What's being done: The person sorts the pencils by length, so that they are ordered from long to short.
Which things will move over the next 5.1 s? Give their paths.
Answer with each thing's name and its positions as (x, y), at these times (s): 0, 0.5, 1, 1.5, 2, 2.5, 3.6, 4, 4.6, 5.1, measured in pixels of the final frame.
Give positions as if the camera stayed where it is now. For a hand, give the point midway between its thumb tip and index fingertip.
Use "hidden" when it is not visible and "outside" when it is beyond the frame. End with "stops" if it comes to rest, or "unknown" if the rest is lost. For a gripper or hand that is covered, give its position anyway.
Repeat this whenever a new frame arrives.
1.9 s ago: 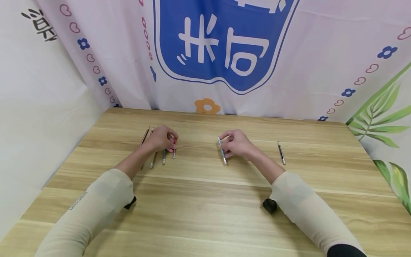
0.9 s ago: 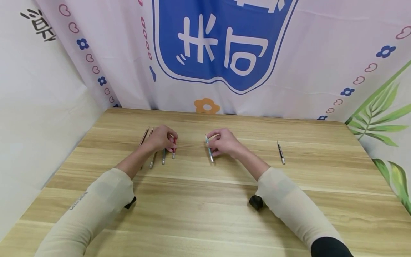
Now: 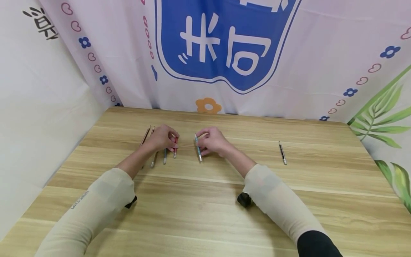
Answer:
short light blue pencil: (198, 148) (194, 146) (189, 144) (186, 142) stops
left hand: (173, 143) (173, 143) (173, 142) (173, 142) (173, 143) (173, 143) (173, 143) (174, 141) (180, 139) (182, 139)
right hand: (191, 141) (186, 140) (182, 138) (180, 137) (179, 137) (178, 138) (187, 140) (198, 141) (223, 137) (238, 134)

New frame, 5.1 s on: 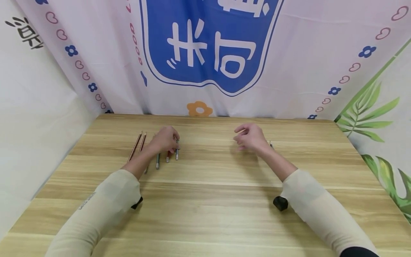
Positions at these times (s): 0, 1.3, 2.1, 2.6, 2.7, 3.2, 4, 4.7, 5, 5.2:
short black pencil: (271, 145) (271, 145) (273, 152) (270, 151) (268, 150) (263, 149) (251, 149) (242, 149) (238, 149) (236, 149)
right hand: (229, 136) (263, 139) (264, 146) (261, 146) (260, 145) (254, 143) (243, 143) (234, 143) (231, 143) (228, 143)

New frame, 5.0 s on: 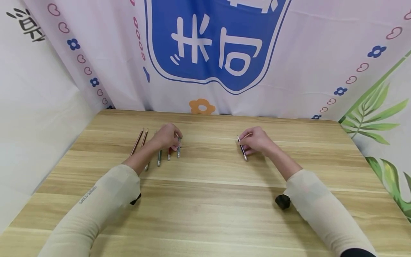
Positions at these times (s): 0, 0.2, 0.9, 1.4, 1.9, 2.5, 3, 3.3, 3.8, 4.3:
short black pencil: (242, 148) (240, 149) (232, 148) (227, 147) (220, 147) (213, 146) (206, 146) (201, 146) (194, 146) (190, 145)
right hand: (233, 142) (231, 142) (224, 142) (218, 141) (212, 141) (205, 140) (198, 140) (193, 140) (187, 139) (183, 138)

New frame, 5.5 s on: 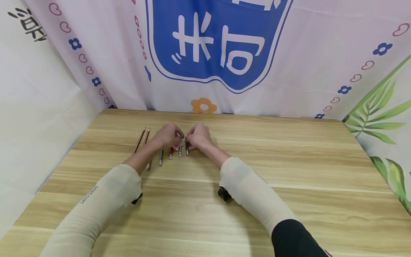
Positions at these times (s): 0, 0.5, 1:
right hand: (181, 139) (183, 138) (193, 141)

